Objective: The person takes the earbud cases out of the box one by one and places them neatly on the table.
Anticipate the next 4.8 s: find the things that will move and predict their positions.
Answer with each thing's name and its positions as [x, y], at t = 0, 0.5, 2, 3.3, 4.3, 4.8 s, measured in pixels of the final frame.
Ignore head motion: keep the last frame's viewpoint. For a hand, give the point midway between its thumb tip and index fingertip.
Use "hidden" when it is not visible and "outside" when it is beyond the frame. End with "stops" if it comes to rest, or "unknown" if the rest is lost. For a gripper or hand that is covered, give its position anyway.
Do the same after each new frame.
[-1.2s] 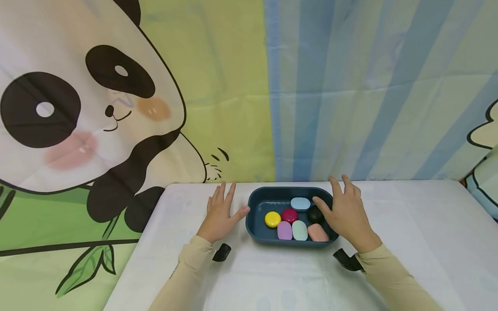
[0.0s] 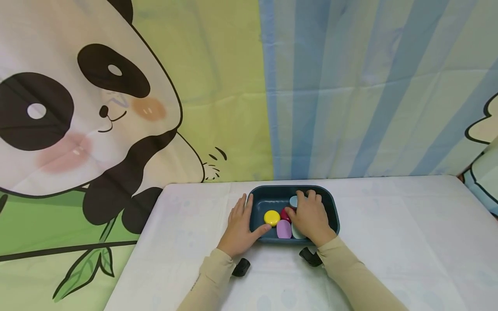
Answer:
light blue earbud case: [294, 201] [293, 201] [303, 198] [342, 203] [341, 210] [342, 208]
right hand: [292, 201] [290, 202] [298, 198] [339, 204] [336, 211] [339, 206]

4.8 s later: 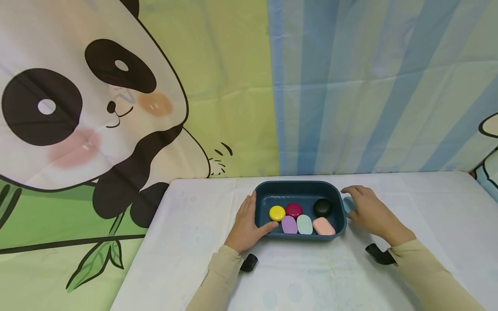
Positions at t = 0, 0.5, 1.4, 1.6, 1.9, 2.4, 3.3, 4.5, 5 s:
black earbud case: [323, 207] [323, 207] [323, 207] hidden hidden hidden [326, 203] [362, 203] [367, 205]
right hand: [346, 202] [342, 194] [315, 202] [314, 204] [314, 210] [314, 209] [322, 201] [361, 204] [365, 205]

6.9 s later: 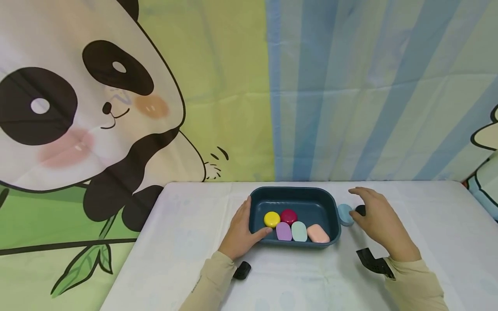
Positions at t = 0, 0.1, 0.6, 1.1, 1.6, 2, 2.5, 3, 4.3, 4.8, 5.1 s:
mint green earbud case: [299, 232] [299, 232] [299, 232] [299, 232] [298, 230] [298, 229] [297, 228] [299, 222] [324, 214] [337, 212] [348, 211]
right hand: [349, 202] [345, 203] [316, 211] [299, 219] [293, 229] [294, 232] [293, 232] [295, 224] [321, 214] [335, 212] [345, 210]

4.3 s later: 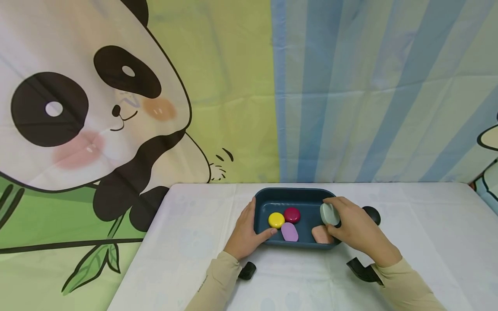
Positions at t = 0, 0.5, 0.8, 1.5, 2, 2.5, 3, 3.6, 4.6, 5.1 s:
mint green earbud case: [329, 214] [342, 212] [353, 212] [377, 211] [387, 212] [390, 215] [391, 215] hidden [392, 215] [392, 215]
right hand: [326, 214] [339, 213] [350, 210] [371, 212] [382, 213] [387, 216] [385, 214] [366, 204] [301, 217] [291, 237]

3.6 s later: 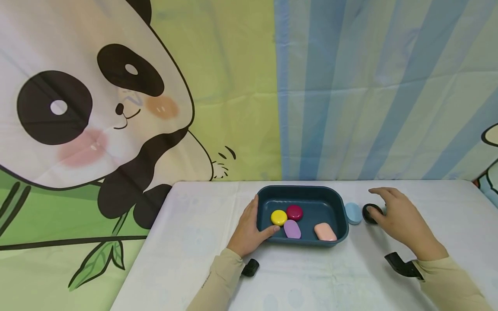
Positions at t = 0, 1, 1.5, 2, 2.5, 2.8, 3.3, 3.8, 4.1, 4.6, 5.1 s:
lilac earbud case: [292, 229] [292, 229] [291, 229] [290, 228] [297, 219] [303, 216] [315, 211] [332, 212] [344, 214] [362, 223] [362, 232]
right hand: [369, 201] [304, 215] [294, 234] [291, 236] [298, 224] [303, 220] [314, 214] [331, 216] [344, 218] [361, 227] [362, 239]

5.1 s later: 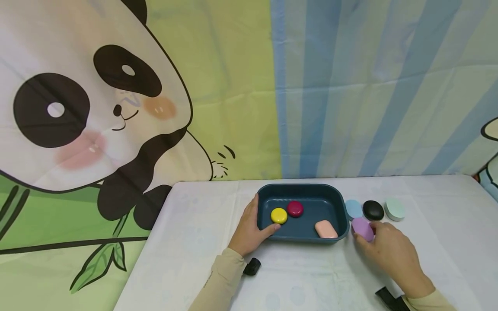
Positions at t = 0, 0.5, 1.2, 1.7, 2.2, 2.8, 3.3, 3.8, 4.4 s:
right hand: [363, 236] [362, 241] [362, 235] [354, 216] [325, 209] [305, 208] [297, 207] [291, 210] [293, 213]

